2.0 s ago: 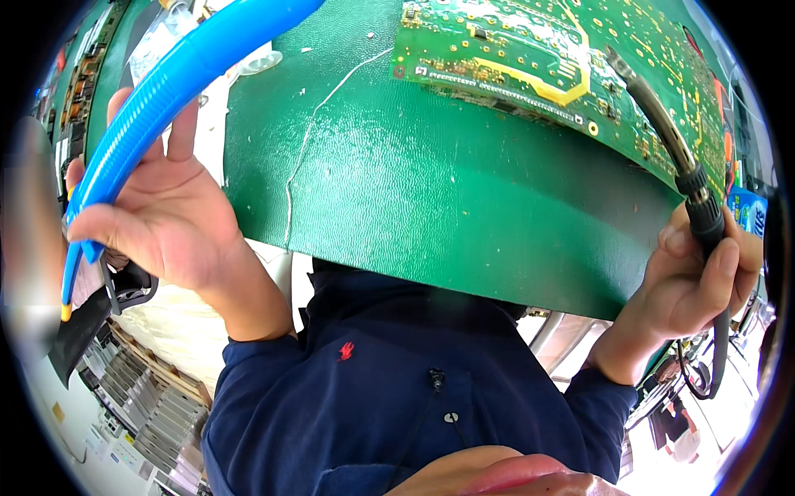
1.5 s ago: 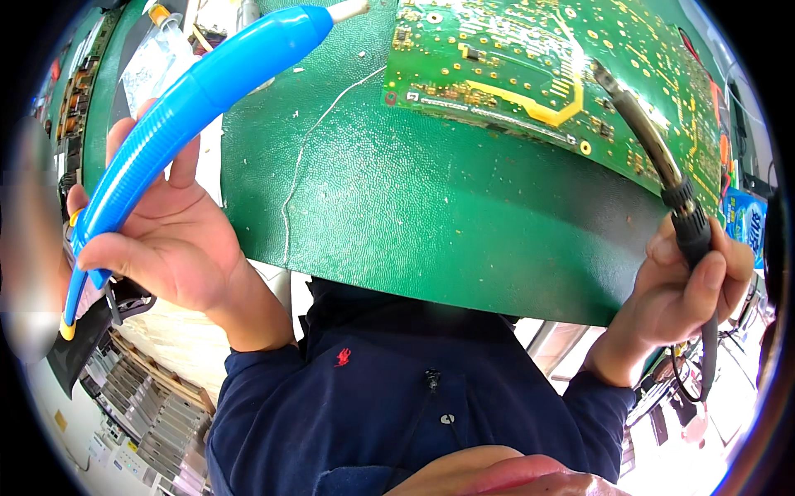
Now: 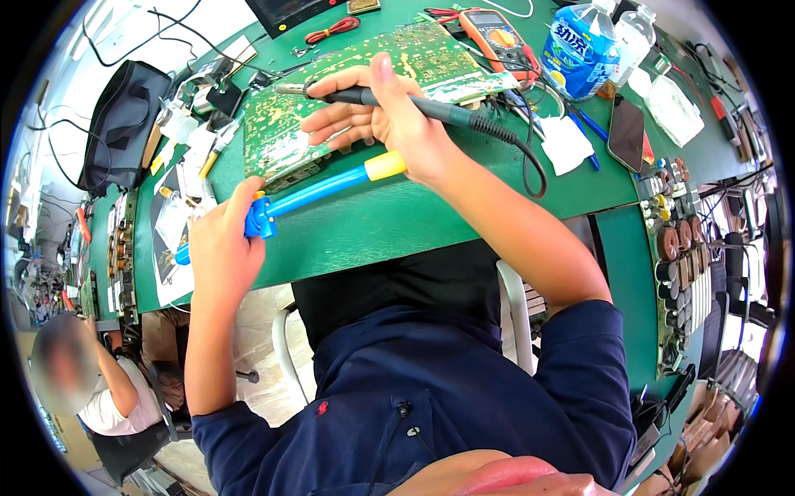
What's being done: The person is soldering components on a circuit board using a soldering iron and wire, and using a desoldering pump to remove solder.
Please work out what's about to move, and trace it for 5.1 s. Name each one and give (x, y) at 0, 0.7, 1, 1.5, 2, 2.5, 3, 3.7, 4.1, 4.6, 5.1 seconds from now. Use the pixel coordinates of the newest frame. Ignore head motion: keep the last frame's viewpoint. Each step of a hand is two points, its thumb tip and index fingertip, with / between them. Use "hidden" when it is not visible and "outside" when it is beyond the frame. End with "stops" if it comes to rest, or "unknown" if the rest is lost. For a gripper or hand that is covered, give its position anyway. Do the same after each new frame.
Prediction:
black-handled soldering iron: (370, 97) (369, 78) (357, 80) (395, 32) (381, 51) (378, 54) (379, 53) (386, 66) (407, 79) (371, 111) (364, 146)
blue desoldering pump: (258, 218) (329, 147) (324, 141) (268, 146) (163, 190) (191, 182) (201, 199) (186, 193) stops
thin silver solder wire: (257, 262) (257, 262) (257, 262) (257, 262) (257, 262) (257, 262) (257, 262) (246, 183) (281, 193) (337, 229) (332, 228)
left hand: (251, 225)/(257, 187) (363, 150)/(362, 138) (363, 147)/(361, 136) (260, 149)/(259, 128) (138, 169)/(133, 174) (174, 164)/(174, 184) (183, 171)/(169, 167) (236, 192)/(243, 181) (240, 183)/(245, 168) (261, 195)/(262, 182) (265, 196)/(263, 182)
right hand: (380, 53)/(316, 97) (425, 47)/(357, 83) (410, 56)/(354, 80) (471, 16)/(400, 26) (413, 44)/(378, 47) (413, 48)/(379, 51) (402, 48)/(377, 48) (419, 66)/(398, 48) (450, 61)/(406, 57) (372, 128)/(377, 85) (372, 137)/(360, 124)

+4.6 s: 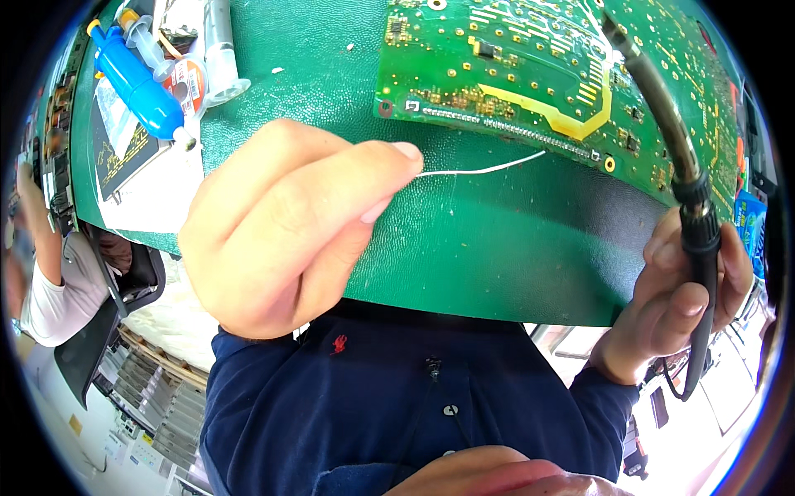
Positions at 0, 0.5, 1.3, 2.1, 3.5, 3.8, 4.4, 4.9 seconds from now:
black-handled soldering iron: (699, 229) (659, 283) (649, 292) (648, 300) (636, 314) stops
thin silver solder wire: (420, 175) (411, 164) (421, 161) (425, 159) hidden (429, 157) stops
right hand: (696, 331)/(731, 212) (686, 353)/(694, 278) (680, 348)/(681, 283) (673, 358)/(689, 286) (658, 371)/(668, 309) stops

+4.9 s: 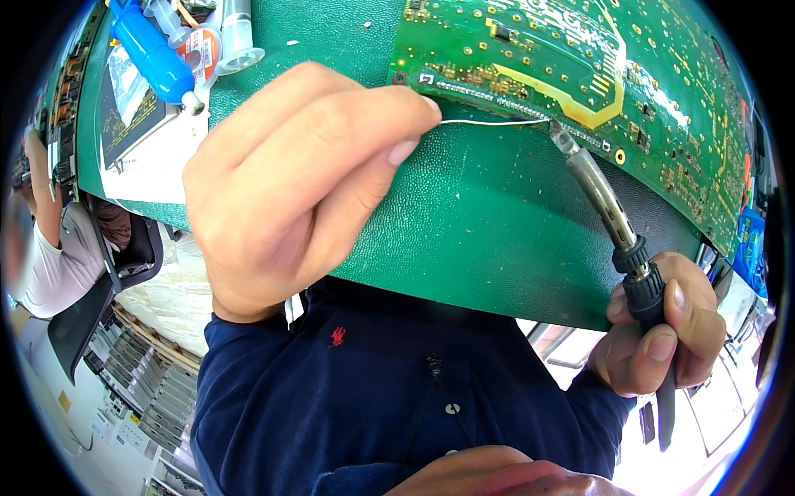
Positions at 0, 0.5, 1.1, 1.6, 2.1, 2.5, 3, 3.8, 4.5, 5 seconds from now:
black-handled soldering iron: (643, 289) (643, 288) (645, 287) (643, 289) (650, 279) (649, 299) (645, 299) (645, 304) (643, 311) (641, 312)
blue desoldering pump: (144, 45) (144, 45) (144, 45) (144, 45) (144, 45) (100, 65) (112, 48) hidden hidden hidden
thin silver solder wire: (442, 122) (397, 116) (278, 94) (276, 123) (269, 171) (265, 211) stops
left hand: (386, 122)/(406, 94) (375, 119)/(377, 83) (336, 84)/(337, 32) (365, 98)/(361, 45) (344, 132)/(339, 83) unknown
right hand: (665, 344)/(674, 279) (666, 344)/(675, 280) (670, 347)/(677, 282) (667, 341)/(683, 278) (675, 320)/(677, 277) (673, 331)/(676, 302) (669, 319)/(668, 304) (671, 327)/(667, 307) (667, 332)/(666, 315) (663, 330)/(662, 321)

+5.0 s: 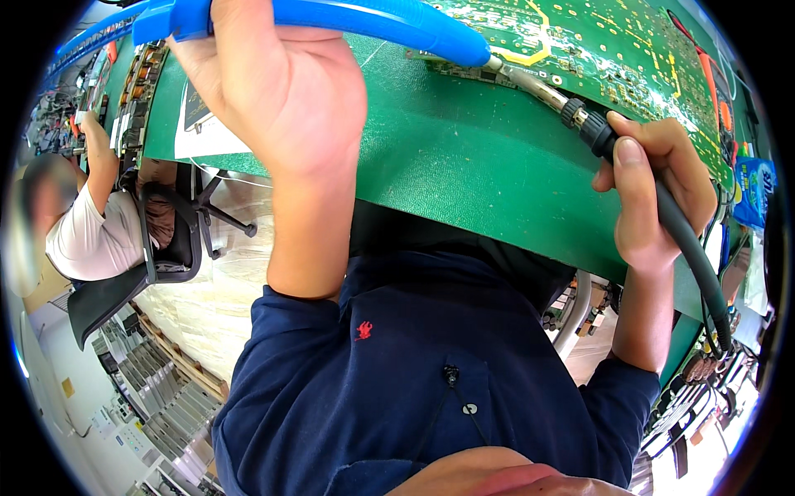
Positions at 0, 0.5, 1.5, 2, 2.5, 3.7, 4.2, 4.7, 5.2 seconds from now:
black-handled soldering iron: (596, 130) (598, 128) (684, 94) (666, 91) (666, 54) (698, 116) (692, 124) (672, 102) (612, 57)
blue desoldering pump: (280, 10) (290, 12) (269, 50) (287, 57) (178, 81) (454, 137) (508, 126) (505, 90) (491, 87)
left hand: outside outside (176, 120)/(209, 42) (198, 112)/(230, 44) (96, 215)/(96, 106) (448, 142)/(467, 112) (513, 141)/(545, 102) (574, 152)/(594, 136) (557, 122)/(586, 98)
right hand: (622, 136)/(619, 135) (624, 135)/(617, 129) (722, 130)/(688, 68) (703, 124)/(673, 69) (694, 105)/(683, 53) unknown

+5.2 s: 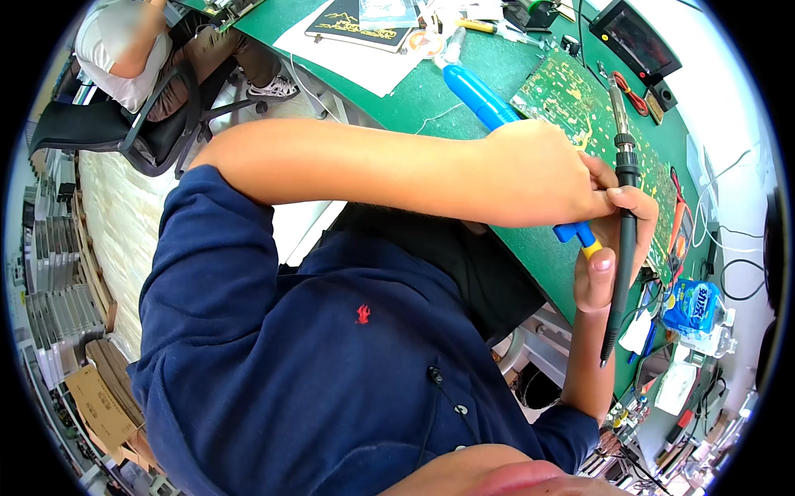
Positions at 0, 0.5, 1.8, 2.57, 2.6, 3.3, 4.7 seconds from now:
black-handled soldering iron: (626, 165) (683, 167) (652, 171) (635, 188) (632, 186) (604, 208) (601, 208)
blue desoldering pump: (532, 159) outside (412, 10) stops
thin silver solder wire: (426, 120) (426, 120) (479, 98) (493, 98) (492, 104) (504, 154) (507, 156)
left hand: (568, 197)/(592, 191) (461, 12)/outside (498, 97)/(505, 79) (506, 89)/(513, 88) (505, 92)/(513, 91) (498, 116)/(515, 110) (497, 117)/(516, 112)
right hand: (602, 257)/(617, 185) (690, 204)/(679, 166) (685, 228)/(662, 163) (665, 228)/(651, 183) (657, 222)/(650, 182) (625, 220)/(621, 201) (622, 218)/(616, 206)

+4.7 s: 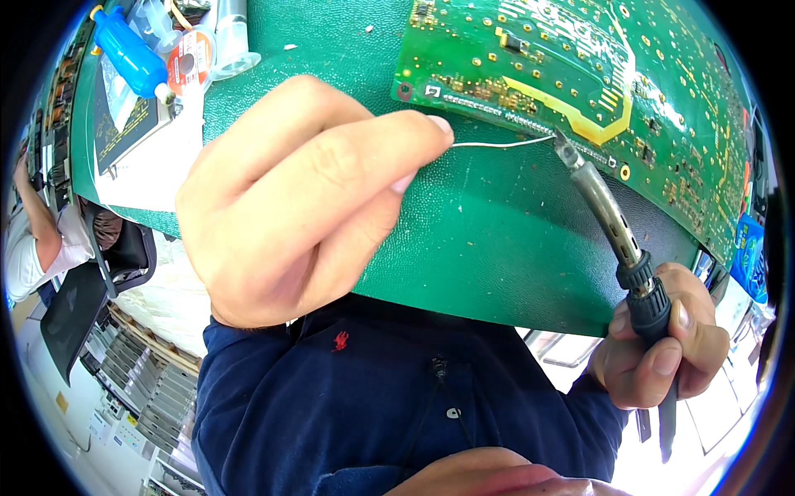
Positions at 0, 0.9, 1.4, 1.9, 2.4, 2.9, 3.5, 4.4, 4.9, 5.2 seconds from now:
black-handled soldering iron: (647, 304) (651, 303) (650, 303) (645, 297) (643, 265) (649, 256) (654, 226) (655, 258) (654, 254) (655, 251)
blue desoldering pump: (127, 50) (127, 50) (127, 50) (127, 50) (127, 50) (127, 50) (127, 50) (127, 50) (127, 50) (142, 30)
thin silver solder wire: (453, 145) (454, 135) (358, 86) (347, 8) (283, 164) stops
left hand: (375, 150)/(412, 122) (381, 139)/(411, 111) (320, 115)/(316, 82) (340, 86)/(343, 35) (382, 148)/(378, 64) outside/(500, 494) outside (467, 358)/(437, 337) (86, 119)/(67, 112) unknown
right hand: (671, 360)/(675, 311) (662, 361)/(690, 298) (675, 357)/(678, 308) (669, 340)/(682, 300) (673, 287)/(672, 289) (684, 274)/(673, 270) (688, 248)/(674, 232) (683, 274)/(674, 274) (688, 280)/(680, 259) (686, 277)/(680, 254)

